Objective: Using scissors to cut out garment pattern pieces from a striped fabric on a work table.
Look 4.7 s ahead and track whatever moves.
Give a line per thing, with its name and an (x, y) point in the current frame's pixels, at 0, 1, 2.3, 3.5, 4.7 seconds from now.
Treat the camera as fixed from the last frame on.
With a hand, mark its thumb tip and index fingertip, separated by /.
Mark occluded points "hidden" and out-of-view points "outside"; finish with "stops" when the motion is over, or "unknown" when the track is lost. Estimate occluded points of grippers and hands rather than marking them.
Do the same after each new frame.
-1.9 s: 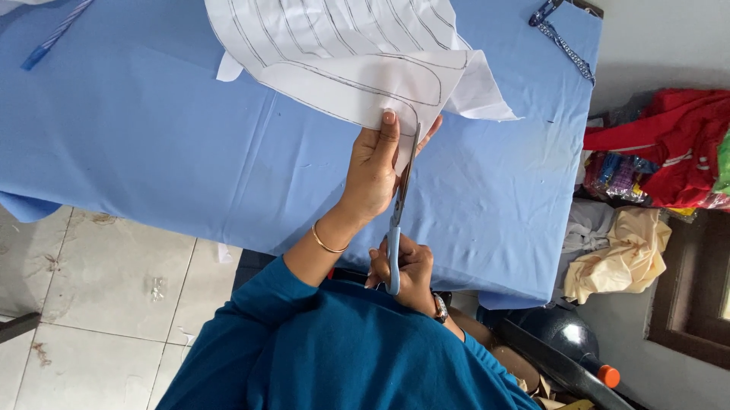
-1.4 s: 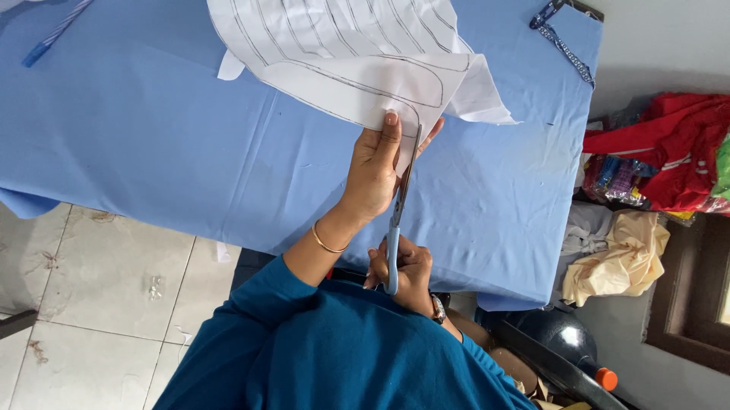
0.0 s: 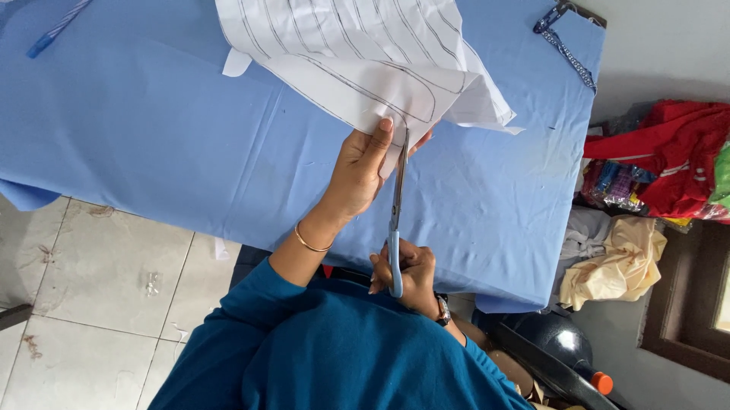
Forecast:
white fabric with drawn pattern lines: (360, 43) (360, 52) (359, 73) (356, 93) (371, 102)
blue-handled scissors: (396, 214) (394, 222) (389, 236) (388, 244) (377, 246)
left hand: (389, 118)/(409, 100) (379, 127)/(398, 137) (344, 164)/(349, 184) (342, 184)/(337, 208) (337, 191)/(329, 138)
right hand: (371, 257)/(381, 268) (378, 272)/(390, 281) (383, 286)/(393, 296) (384, 295)/(396, 304) (371, 297)/(383, 303)

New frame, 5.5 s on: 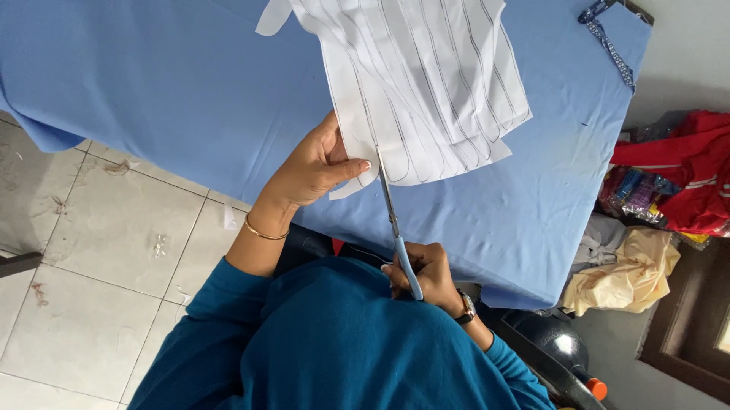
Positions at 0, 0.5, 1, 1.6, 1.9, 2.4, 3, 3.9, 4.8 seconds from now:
blue-handled scissors: (394, 221) (393, 220) (390, 219) (387, 217) (386, 215) (380, 215) (378, 209) (377, 207) (372, 207)
left hand: (365, 170)/(363, 102) (364, 175)/(365, 110) (364, 178)/(367, 117) (361, 183)/(364, 125) (361, 184)/(365, 129) (358, 159)/(362, 120) (352, 157)/(354, 114) (356, 159)/(356, 112) (335, 116)/(346, 95)
right hand: (383, 269)/(393, 278) (382, 269)/(394, 279) (380, 266)/(392, 279) (377, 265)/(391, 276) (376, 265)/(388, 275) (369, 262)/(382, 273) (367, 265)/(379, 270) (364, 261)/(377, 268) (360, 257)/(372, 266)

